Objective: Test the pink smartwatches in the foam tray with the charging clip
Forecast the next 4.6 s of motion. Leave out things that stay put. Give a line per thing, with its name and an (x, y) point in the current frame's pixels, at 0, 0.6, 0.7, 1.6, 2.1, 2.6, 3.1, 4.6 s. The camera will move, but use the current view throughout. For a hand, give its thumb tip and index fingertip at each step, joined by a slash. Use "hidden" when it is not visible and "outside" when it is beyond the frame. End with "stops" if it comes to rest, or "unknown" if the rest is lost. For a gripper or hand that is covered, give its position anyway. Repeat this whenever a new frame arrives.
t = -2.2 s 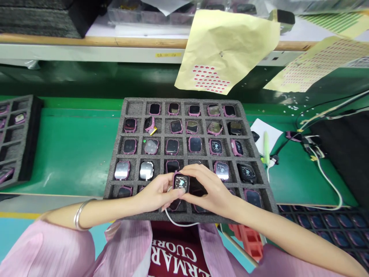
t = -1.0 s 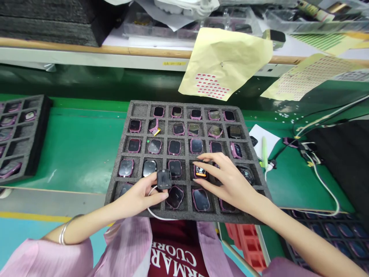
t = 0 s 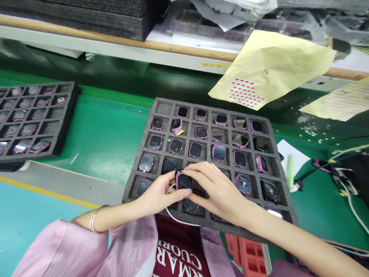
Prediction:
black charging clip with white cable: hidden hidden hidden (180, 182) (162, 180) (162, 180) hidden hidden
pink smartwatch: (184, 182) (182, 184) (182, 185) (194, 180) hidden hidden hidden (198, 169)
black smartwatch: (169, 166) (169, 166) (169, 166) (169, 166) (169, 166) (171, 165) (163, 182) (162, 185)
left hand: (192, 191)/(191, 182) (190, 190)/(188, 190) (190, 190)/(187, 191) (193, 204)/(189, 189) (169, 194)/(170, 185) (169, 193)/(170, 185) (169, 194)/(172, 177) (166, 191)/(169, 190)
right hand: (187, 188)/(183, 174) (183, 193)/(179, 175) (183, 193)/(179, 174) (194, 187)/(192, 168) (174, 179)/(175, 168) (170, 172)/(170, 162) (166, 191)/(158, 175) (163, 200)/(154, 175)

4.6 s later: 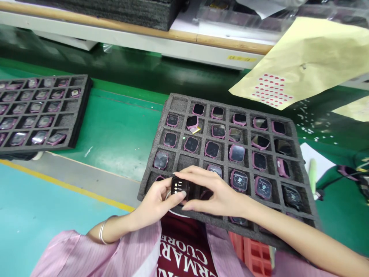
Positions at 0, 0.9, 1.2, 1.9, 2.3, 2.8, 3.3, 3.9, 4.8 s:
black charging clip with white cable: hidden hidden (168, 188) (161, 192) hidden hidden hidden (161, 219) (153, 207)
black smartwatch: (180, 186) (181, 185) (188, 167) hidden hidden (187, 167) stops
pink smartwatch: (161, 159) (161, 159) (161, 159) (165, 158) (164, 196) (165, 198) (166, 201) (164, 155) (164, 159)
pink smartwatch: (160, 179) (160, 179) (160, 179) (160, 179) (160, 179) (160, 179) (160, 179) (160, 179) (163, 200)
left hand: (185, 192)/(186, 191) (187, 195)/(186, 184) (178, 205)/(177, 194) (170, 207)/(170, 200) (170, 207)/(174, 193) (171, 200)/(174, 195) (172, 202)/(171, 199) (168, 246)/(166, 230) (156, 230)/(162, 215)
right hand: (183, 202)/(173, 175) (184, 192)/(177, 171) (187, 174)/(186, 158) (165, 167)/(168, 156) (169, 205)/(161, 190) (167, 209)/(160, 188) (167, 213)/(162, 190) (165, 163)/(166, 148) (159, 208)/(158, 193)

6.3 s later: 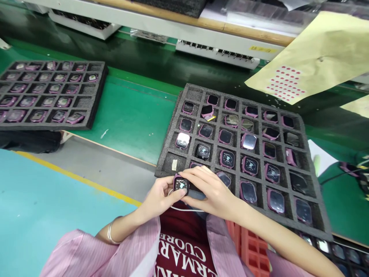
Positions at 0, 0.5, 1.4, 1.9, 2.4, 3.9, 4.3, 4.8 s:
black charging clip with white cable: hidden hidden (191, 210) hidden hidden (190, 205) (204, 184) hidden
pink smartwatch: (181, 185) (181, 185) (178, 165) (177, 169) stops
pink smartwatch: (195, 165) hidden hidden (209, 187) (198, 193) (201, 174) stops
pink smartwatch: (224, 179) (224, 179) hidden hidden hidden hidden (226, 184) (224, 193)
left hand: (188, 189)/(188, 187) (188, 189)/(189, 186) (193, 243)/(192, 219) unknown
right hand: (182, 194)/(178, 176) (182, 193)/(179, 176) (184, 174)/(187, 161) (197, 198)/(201, 179) (198, 200)/(194, 183) (208, 184)/(208, 169) (219, 188)/(225, 182) (220, 200)/(215, 184)

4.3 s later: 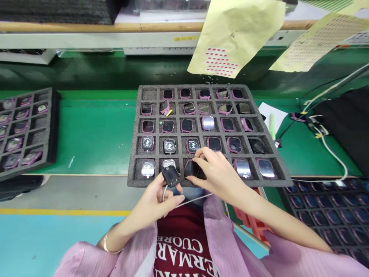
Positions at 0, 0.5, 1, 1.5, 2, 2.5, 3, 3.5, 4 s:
black charging clip with white cable: (171, 176) hidden hidden hidden (179, 193) (204, 174) hidden hidden hidden
pink smartwatch: (192, 168) (185, 178) (185, 181) (184, 181) (194, 170) stops
pink smartwatch: (218, 167) (218, 167) (218, 167) (218, 167) (218, 169) (218, 172) (209, 179) (204, 181) (203, 182)
left hand: (183, 196)/(179, 182) (191, 183)/(189, 178) (190, 183)/(190, 180) (190, 183)/(191, 179) (188, 208)/(186, 189) (217, 191)/(211, 179) (219, 192)/(213, 179) (211, 182)/(210, 184) (211, 183)/(209, 185)
right hand: (191, 174)/(194, 166) (188, 185)/(179, 172) (188, 186)/(180, 171) (187, 187)/(181, 171) (201, 177)/(196, 161) (223, 178)/(212, 164) (219, 182)/(209, 168) (210, 188)/(200, 171) (208, 190)/(201, 172)

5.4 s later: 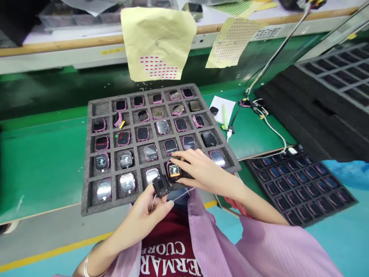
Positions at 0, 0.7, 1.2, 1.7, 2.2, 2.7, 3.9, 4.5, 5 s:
black charging clip with white cable: (161, 185) (173, 176) hidden hidden hidden (178, 178) hidden hidden hidden
pink smartwatch: hidden (183, 174) (174, 177) (175, 178) (176, 178) (200, 164) hidden (203, 163) (203, 163)
pink smartwatch: (217, 158) (217, 158) (217, 158) (217, 158) (217, 158) hidden (183, 174) (183, 177) (183, 179)
left hand: (170, 201)/(171, 188) (190, 188)/(186, 175) (182, 177)/(182, 177) (182, 179)/(183, 176) (182, 180)/(182, 180) (193, 190)/(188, 178) (192, 177)/(192, 174) (192, 180)/(191, 179) (191, 181)/(190, 180)
right hand: (181, 176)/(172, 161) (190, 178)/(182, 163) (178, 183)/(170, 168) (177, 184)/(170, 168) (177, 185)/(171, 168) (206, 170)/(200, 156) (187, 180)/(180, 166) (185, 184)/(180, 170) (185, 184)/(180, 170)

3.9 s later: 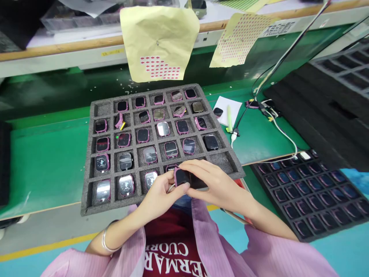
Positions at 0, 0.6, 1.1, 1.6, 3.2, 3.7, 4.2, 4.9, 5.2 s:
black charging clip with white cable: hidden hidden hidden hidden (276, 133) (261, 124) stops
pink smartwatch: (182, 178) (182, 181) (182, 183) (182, 182) (224, 165) stops
pink smartwatch: (218, 112) (218, 112) (218, 112) (218, 112) (218, 112) (221, 111) (211, 115) (162, 95) (171, 93)
left hand: (191, 182)/(191, 178) (190, 186)/(190, 184) (189, 187)/(188, 185) (190, 186)/(187, 186) (127, 195)/(135, 194) (91, 184)/(77, 170) (178, 121)/(180, 116) (162, 77)/(170, 83) (178, 71)/(177, 81)
right hand: (185, 184)/(179, 170) (183, 189)/(178, 174) (183, 189)/(178, 175) (184, 190)/(178, 175) (330, 157)/(291, 154) (222, 112)/(224, 106) (206, 122)/(213, 106) (187, 71)/(190, 71) (188, 78)/(188, 77)

